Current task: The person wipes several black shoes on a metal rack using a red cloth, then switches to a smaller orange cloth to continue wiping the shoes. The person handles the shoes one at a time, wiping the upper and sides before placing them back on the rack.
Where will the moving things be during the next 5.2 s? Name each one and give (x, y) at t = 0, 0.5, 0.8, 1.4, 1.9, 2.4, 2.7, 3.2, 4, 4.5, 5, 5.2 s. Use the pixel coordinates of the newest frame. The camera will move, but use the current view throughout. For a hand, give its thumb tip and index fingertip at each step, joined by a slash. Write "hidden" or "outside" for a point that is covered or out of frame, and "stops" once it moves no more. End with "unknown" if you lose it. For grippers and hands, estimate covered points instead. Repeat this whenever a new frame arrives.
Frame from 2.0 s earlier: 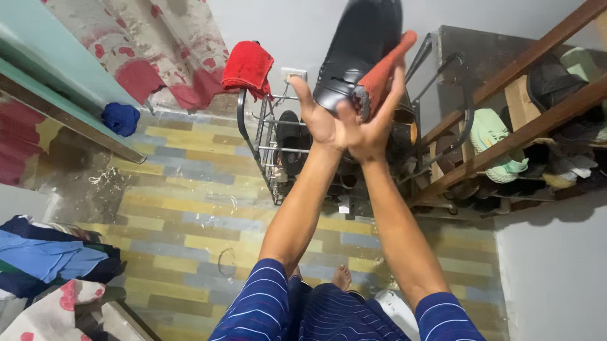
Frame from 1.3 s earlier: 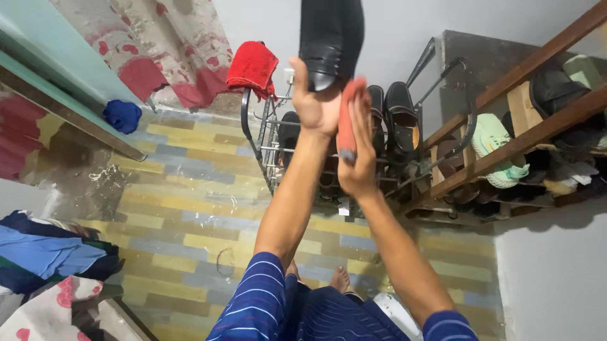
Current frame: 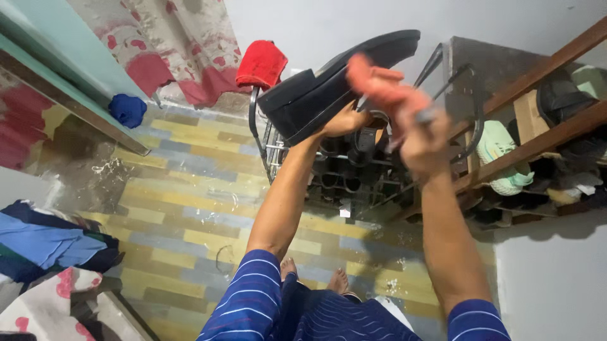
black leather penny loafer: (334, 83) (324, 94) (325, 92) (323, 60) (321, 54) (335, 69) (329, 60) (303, 28) (295, 42) (293, 106) (299, 111) (296, 111)
small orange cloth: (387, 90) (356, 90) (420, 78) (360, 92) (341, 92) (367, 30) (355, 101) (368, 82) (321, 115) (375, 111) (371, 109) (369, 111)
left hand: (370, 115)/(391, 86) (374, 105)/(373, 86) (335, 69)/(347, 77) (331, 75)/(323, 47) (287, 32)/(329, 28) (311, 47)/(319, 46) (287, 41)/(314, 39) (333, 65)/(328, 50) (316, 60)/(306, 46) (309, 120)/(300, 118) (327, 136)/(308, 119) (326, 141)/(309, 121)
right hand: (414, 100)/(398, 83) (366, 101)/(361, 89) (449, 78)/(438, 74) (370, 98)/(368, 86) (339, 118)/(330, 99) (355, 53)/(368, 23) (359, 111)/(355, 95) (369, 105)/(359, 90) (334, 126)/(317, 114) (398, 97)/(392, 91) (394, 96)/(390, 94) (390, 97)/(387, 96)

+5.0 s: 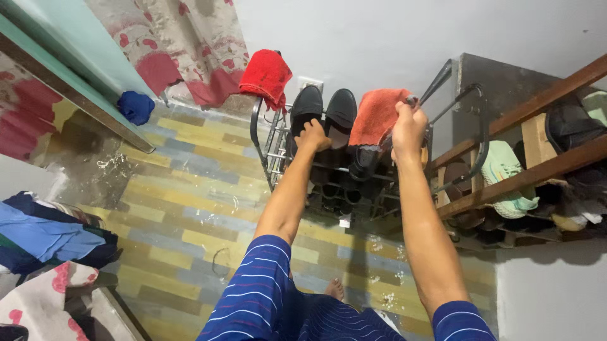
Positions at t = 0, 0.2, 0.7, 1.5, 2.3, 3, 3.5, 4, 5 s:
small orange cloth: (377, 116) (375, 118) (374, 121) (370, 126) (370, 135) (377, 131) (383, 130) (394, 133) (406, 139)
left hand: (332, 140)/(314, 122) (331, 145)/(315, 124) (322, 138)/(318, 132) (304, 140)/(298, 136) (308, 179)/(304, 166) (304, 170)/(303, 162) (316, 179)/(312, 173) (356, 191)/(366, 176) (360, 183)/(360, 175)
right hand: (401, 104)/(397, 102) (397, 105)/(394, 104) (394, 111)/(391, 108) (390, 114)/(385, 112) (381, 131)/(381, 125) (391, 124)/(385, 120) (398, 125)/(392, 119) (412, 126)/(405, 121) (424, 133)/(416, 128)

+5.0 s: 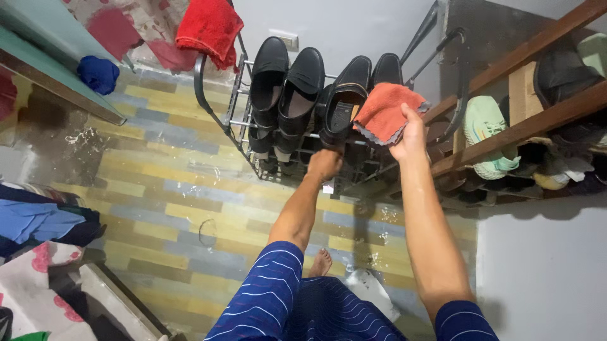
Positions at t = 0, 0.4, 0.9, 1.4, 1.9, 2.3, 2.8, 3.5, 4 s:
small orange cloth: (387, 113) (386, 117) (394, 123) (391, 127) (392, 136) (389, 202) (413, 206) (441, 164) (474, 114)
dusty black slip-on shoe: hidden hidden hidden hidden (312, 157) (310, 179) (389, 155) (423, 142) (394, 97)
left hand: (340, 159)/(341, 150) (356, 152)/(355, 146) (338, 158)/(336, 153) (323, 160)/(323, 159) (310, 164)/(315, 155) (303, 200)/(321, 188) (296, 193)/(308, 190) (396, 94)/(428, 129) (367, 79)/(423, 106)
right hand: (406, 105)/(397, 99) (405, 110)/(395, 104) (416, 117)/(413, 111) (411, 129)/(410, 123) (418, 139)/(418, 130) (409, 202)/(410, 200) (440, 224)/(444, 195) (432, 176)/(448, 133) (412, 107)/(448, 96)

